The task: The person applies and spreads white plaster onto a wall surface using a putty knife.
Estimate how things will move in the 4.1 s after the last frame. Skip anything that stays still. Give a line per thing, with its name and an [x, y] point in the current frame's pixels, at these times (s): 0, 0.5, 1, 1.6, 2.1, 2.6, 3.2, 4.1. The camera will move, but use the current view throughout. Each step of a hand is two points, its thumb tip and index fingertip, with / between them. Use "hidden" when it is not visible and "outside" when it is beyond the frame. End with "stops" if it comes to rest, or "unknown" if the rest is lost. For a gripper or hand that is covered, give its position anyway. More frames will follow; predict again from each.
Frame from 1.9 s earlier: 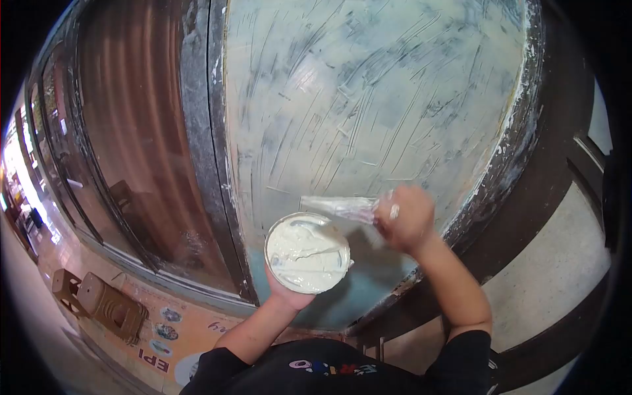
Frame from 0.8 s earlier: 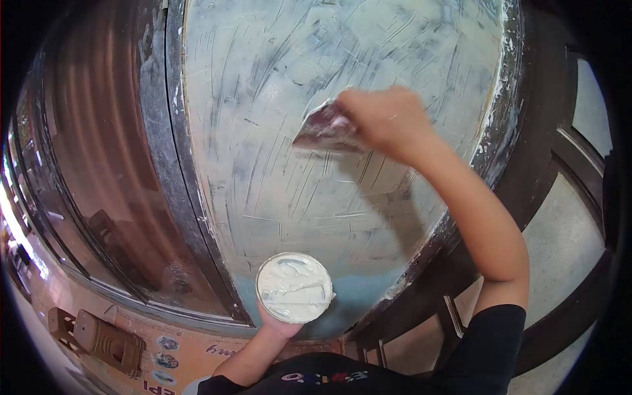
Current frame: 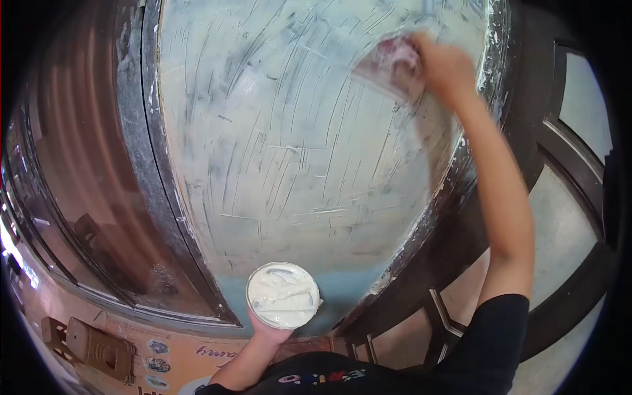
round tub of white plaster: [282, 295] [286, 301] [275, 303] [264, 302] [253, 303] [241, 304] [227, 305] [257, 303]
wide red putty knife: [393, 65] [330, 167] [370, 36] outside outside [241, 20] [262, 28] [306, 231]
left hand: [253, 285]/[282, 269] [254, 291]/[282, 275] [243, 293]/[271, 276] [234, 290]/[262, 275] [222, 293]/[248, 276] [210, 294]/[237, 278] [197, 293]/[226, 279] [229, 290]/[259, 277]
right hand: [402, 71]/[410, 50] [344, 147]/[348, 128] [384, 36]/[397, 23] outside outside [256, 8]/outside [273, 16]/[288, 8] [315, 222]/[330, 206]

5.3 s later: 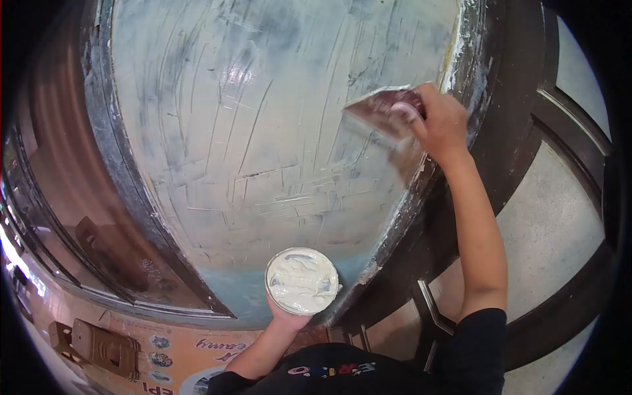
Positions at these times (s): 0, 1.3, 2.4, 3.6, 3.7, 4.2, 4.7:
round tub of white plaster: hidden [281, 290] [253, 289] [263, 287] [262, 287] [265, 288] [267, 292]
wide red putty knife: [390, 112] [436, 4] [277, 258] [380, 18] [369, 11] [379, 27] [384, 73]
right hand: [396, 115]/[411, 106] outside [288, 252]/[288, 246] [395, 55]/[380, 23] [385, 52]/[369, 25] [385, 68]/[370, 45] [381, 114]/[369, 87]

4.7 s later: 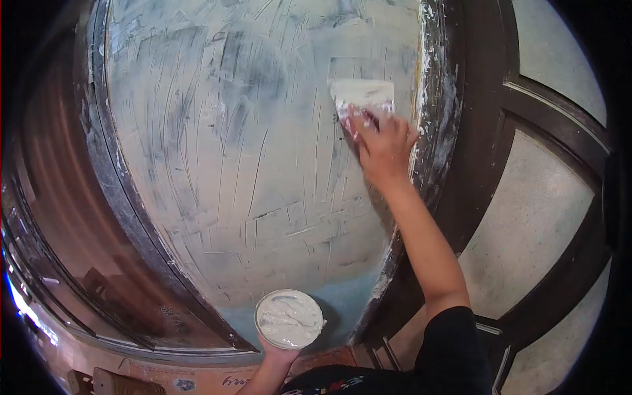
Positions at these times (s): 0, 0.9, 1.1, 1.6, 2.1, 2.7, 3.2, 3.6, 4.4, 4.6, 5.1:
round tub of white plaster: [289, 319] [282, 321] [286, 319] [289, 318] [293, 317] [279, 316] [252, 311] [242, 310] [212, 317] [210, 319] [214, 321]
wide red putty knife: [362, 105] [416, 41] [352, 129] [376, 127] [382, 113] [276, 305] [273, 281] [269, 276] [189, 206] [205, 197] [196, 203]
right hand: [366, 142]/[352, 121] [425, 37]/[426, 29] [373, 102]/[377, 88] [394, 106]/[401, 96] [398, 118]/[409, 111] [282, 299]/[281, 291] [284, 273]/[283, 270] [282, 281]/[280, 272] [220, 222]/[205, 222] [229, 208]/[214, 211] [230, 215]/[214, 217]

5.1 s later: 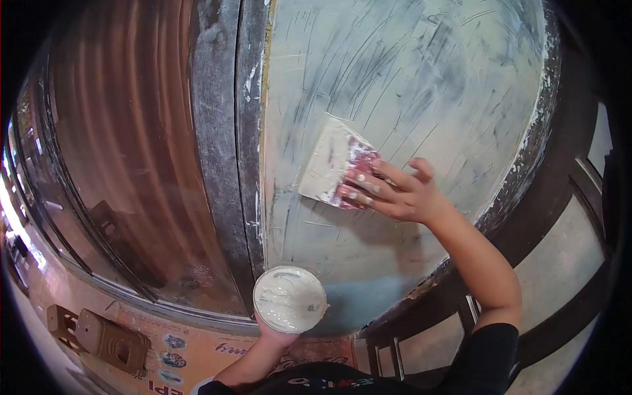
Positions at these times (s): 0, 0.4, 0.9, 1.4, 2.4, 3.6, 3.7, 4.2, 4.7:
round tub of white plaster: [289, 299] [286, 301] [293, 304] [291, 305] hidden [317, 307] [334, 299] [386, 294] [385, 300]
wide red putty knife: [338, 166] [359, 134] [368, 93] [420, 98] [479, 59] [510, 60] [487, 122] [395, 271] [396, 289]
right hand: [378, 191]/[360, 188] [393, 162]/[374, 157] [404, 129]/[385, 119] [438, 123]/[422, 111] [503, 76]/[506, 60] [531, 55]/[533, 58] [505, 107]/[509, 101] [403, 261]/[407, 250] [398, 277]/[405, 265]

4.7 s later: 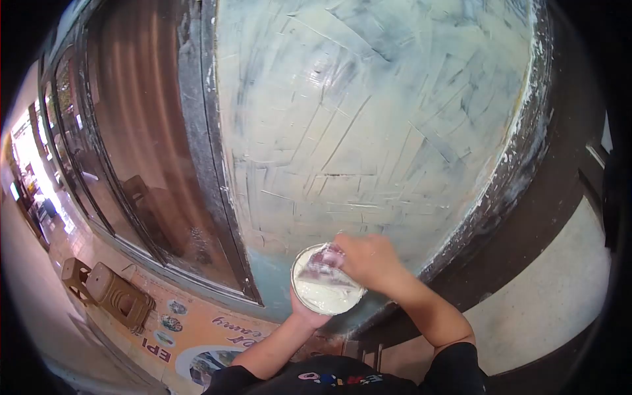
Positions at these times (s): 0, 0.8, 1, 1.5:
round tub of white plaster: [327, 281] [261, 248] [249, 242] [231, 220]
wide red putty knife: [327, 268] [253, 237] [247, 226] [254, 175]
left hand: [298, 267]/[322, 254] [239, 232]/[261, 221] [228, 227]/[250, 215] [208, 205]/[236, 189]
right hand: [331, 256]/[341, 245] [259, 226]/[266, 218] [255, 223]/[261, 213] [268, 172]/[281, 168]

